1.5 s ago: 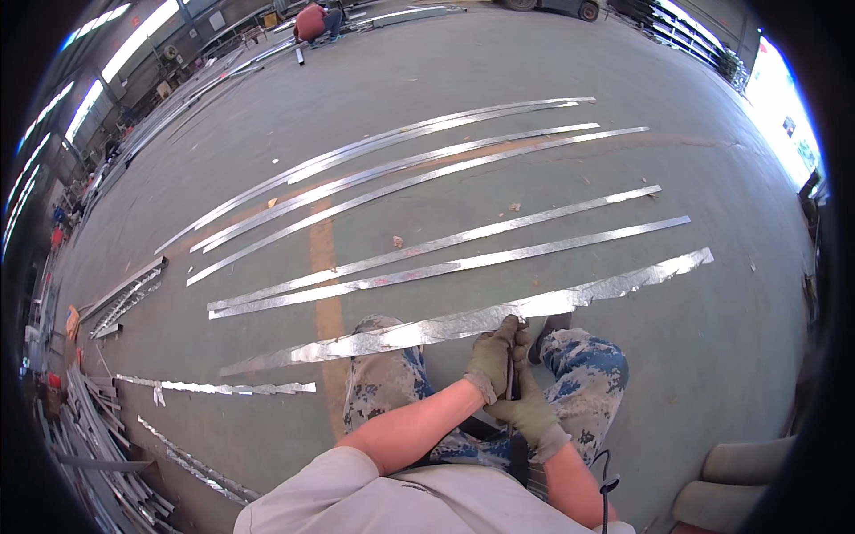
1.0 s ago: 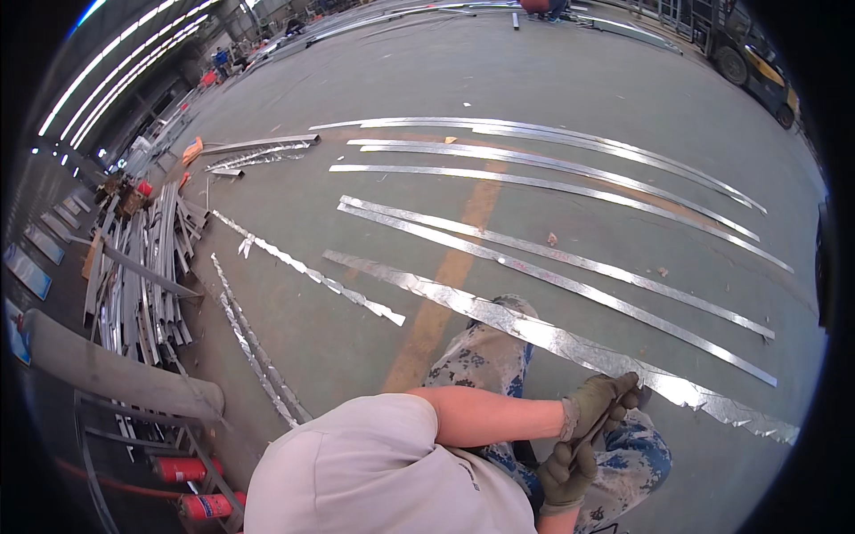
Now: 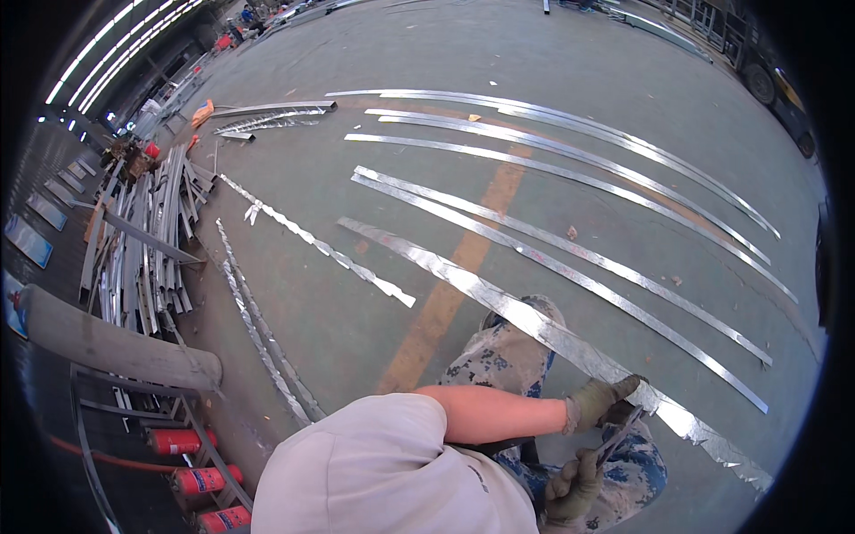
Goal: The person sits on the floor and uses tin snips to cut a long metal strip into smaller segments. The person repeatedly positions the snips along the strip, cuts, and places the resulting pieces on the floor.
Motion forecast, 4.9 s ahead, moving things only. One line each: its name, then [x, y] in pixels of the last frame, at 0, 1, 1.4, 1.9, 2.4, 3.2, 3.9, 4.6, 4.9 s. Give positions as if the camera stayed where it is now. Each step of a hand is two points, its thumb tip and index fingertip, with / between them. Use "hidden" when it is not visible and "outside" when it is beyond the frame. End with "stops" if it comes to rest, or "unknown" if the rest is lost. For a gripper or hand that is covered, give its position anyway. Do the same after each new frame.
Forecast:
long shiny metal strip: [568, 346] [584, 354] [583, 352] [602, 360] [601, 349] [589, 340] [586, 340] [584, 333] [578, 335]
metal snips (pliers): [617, 437] [602, 430] [602, 428] [601, 425] [622, 429] [596, 412] [595, 408] [600, 396] [591, 394]
left hand: [635, 376]/[634, 402] [609, 352]/[618, 358] [608, 347]/[614, 352] [606, 343]/[616, 351] [621, 340]/[631, 350] [614, 333]/[631, 348] [617, 335]/[633, 349] [624, 338]/[634, 345] [610, 340]/[614, 366]
right hand: [591, 455]/[581, 455] [577, 440]/[569, 444] [576, 439]/[570, 445] [574, 434]/[570, 440] [608, 445]/[591, 433] [575, 431]/[578, 425] [574, 422]/[584, 418] [578, 415]/[588, 413] [570, 411]/[576, 410]

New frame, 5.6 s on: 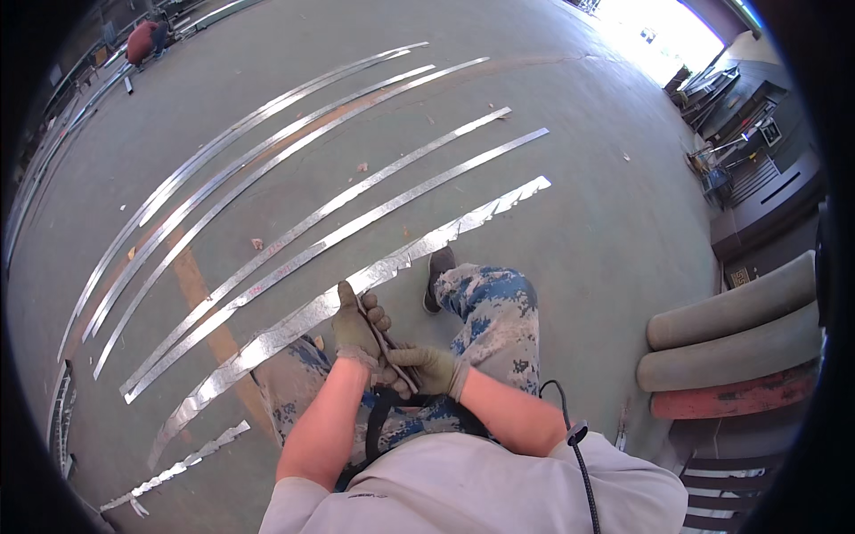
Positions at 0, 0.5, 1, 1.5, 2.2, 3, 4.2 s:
long shiny metal strip: [327, 304] [328, 310] [326, 313] [319, 306] [312, 316] [312, 317] [304, 310]
metal snips (pliers): [383, 347] [377, 336] [386, 330] [373, 332] [374, 330] [376, 335] [399, 308]
left hand: [337, 283]/[362, 296] [339, 288]/[364, 291] [360, 305]/[351, 278] [348, 296]/[340, 280] [335, 286]/[342, 280] [337, 292]/[339, 288] [312, 284]/[333, 272]
right hand: [392, 353]/[383, 360] [384, 357]/[391, 375] [384, 360]/[390, 366] [363, 359]/[371, 365] [375, 358]/[378, 365] [374, 359]/[377, 367] [404, 321]/[393, 331]

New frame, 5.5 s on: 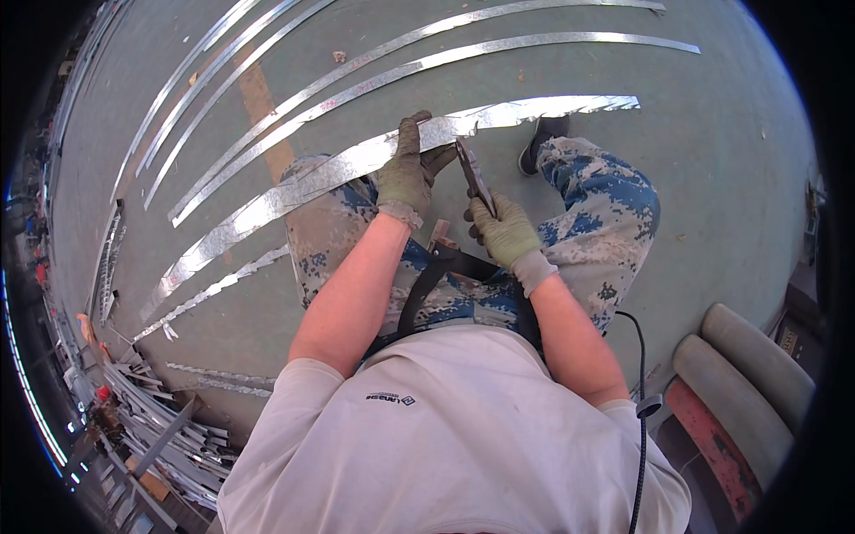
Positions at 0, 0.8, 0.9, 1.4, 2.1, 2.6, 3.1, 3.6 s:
long shiny metal strip: [367, 156] [364, 160] [361, 160] [354, 157] [338, 168] [329, 173] [321, 173] [343, 162]
metal snips (pliers): [474, 179] [471, 180] [472, 179] [472, 172] [493, 195] [486, 198] [496, 187] [500, 188]
left hand: [404, 119]/[427, 115] [414, 124]/[428, 121] [421, 125]/[431, 122] [422, 119]/[437, 118] [464, 117]/[487, 138] [455, 117]/[480, 136] [458, 112]/[489, 133] [465, 112]/[493, 135]
right hand: [470, 203]/[468, 201] [456, 211]/[459, 208] [464, 207]/[470, 202] [470, 202]/[482, 187] [481, 211]/[475, 197] [485, 206]/[483, 211] [478, 206]/[487, 206] [497, 204]/[493, 214]

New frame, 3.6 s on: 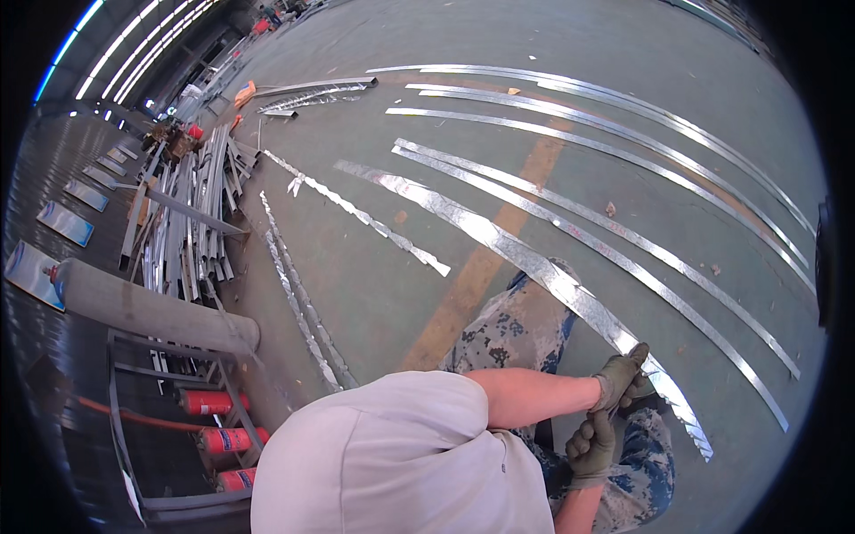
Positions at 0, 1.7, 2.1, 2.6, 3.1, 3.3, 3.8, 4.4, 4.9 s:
long shiny metal strip: [558, 284] [578, 290] [591, 292] [600, 302] [574, 292] [576, 294] [578, 294] [579, 296] [568, 288]
metal snips (pliers): [615, 407] [604, 396] [619, 401] [631, 412] [604, 390] [603, 390] [604, 387] [608, 387] [600, 385]
left hand: [645, 344]/[641, 373] [611, 300]/[618, 306] [628, 305]/[632, 311] [641, 321]/[646, 325] [628, 328]/[631, 328] [630, 327]/[634, 329] [629, 331]/[635, 328] [632, 329]/[635, 331] [631, 336]/[631, 334]
right hand: [604, 414]/[593, 416] [582, 398]/[580, 406] [616, 408]/[596, 400] [618, 417]/[606, 412] [588, 401]/[578, 406] [587, 398]/[579, 402] [588, 397]/[582, 399] [587, 391]/[584, 393] [584, 394]/[588, 396]

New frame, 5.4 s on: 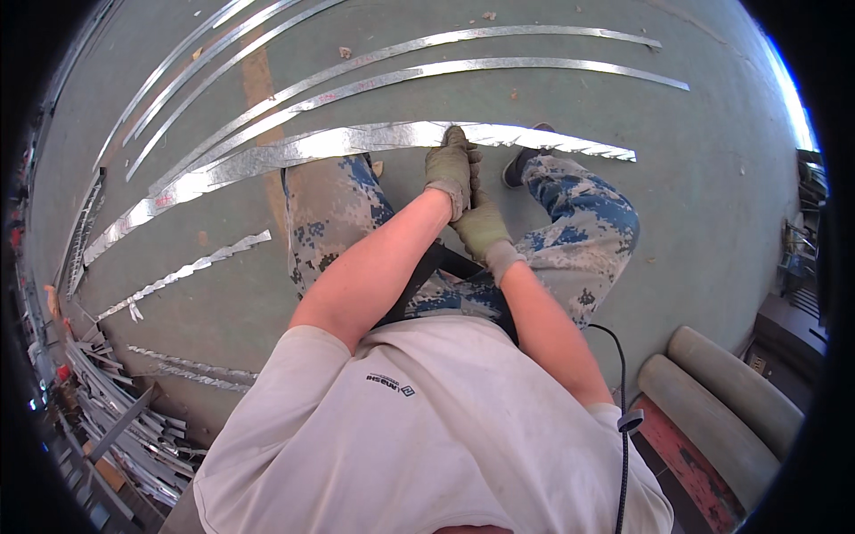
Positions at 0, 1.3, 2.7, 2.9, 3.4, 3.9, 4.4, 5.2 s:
metal snips (pliers): [472, 187] [461, 191] [455, 190] [455, 189] [451, 187] [465, 183] [468, 186] [459, 190]
left hand: [454, 126]/[471, 147] [469, 148]/[486, 145] [413, 117]/[421, 116] [414, 118]/[421, 117] [419, 120]/[423, 117] [439, 133]/[433, 119] [465, 131]/[477, 149] [477, 144]/[478, 153]
right hand: [442, 206]/[458, 193] [442, 209]/[451, 210] [451, 209]/[442, 210] [448, 208]/[440, 209] [439, 208]/[439, 217] [461, 209]/[472, 203] [454, 206]/[467, 194] [453, 218]/[451, 230]

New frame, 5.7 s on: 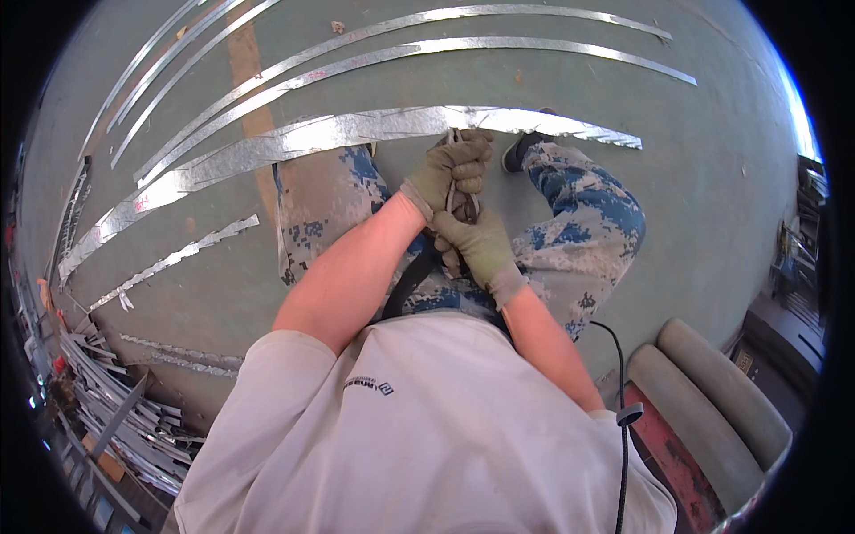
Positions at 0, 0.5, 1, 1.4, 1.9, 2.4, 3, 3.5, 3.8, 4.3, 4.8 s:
long shiny metal strip: [347, 129] [349, 128] [391, 124] [387, 132] [364, 142] [358, 144] [355, 145] [353, 143] [354, 143] [362, 145] [367, 145]
metal snips (pliers): [460, 184] [465, 180] [538, 174] [512, 167] [475, 181] [475, 178] [470, 176] [472, 180] [480, 187] stops
left hand: [478, 141]/[488, 137] [388, 113]/[398, 106] [449, 111]/[459, 111] [431, 111]/[443, 114] [437, 110]/[452, 108] [439, 110]/[455, 111] [440, 115]/[455, 115] [490, 146]/[490, 149] [493, 141]/[495, 149] [494, 140]/[505, 148] [485, 142]/[499, 152]
right hand: [433, 216]/[443, 221] [456, 204]/[449, 219] [537, 184]/[521, 206] [516, 187]/[501, 194] [472, 202]/[465, 209] [469, 200]/[465, 206] [462, 207]/[467, 200] [459, 205]/[474, 192] [477, 214]/[463, 209] [467, 213]/[468, 221] [465, 215]/[460, 222]

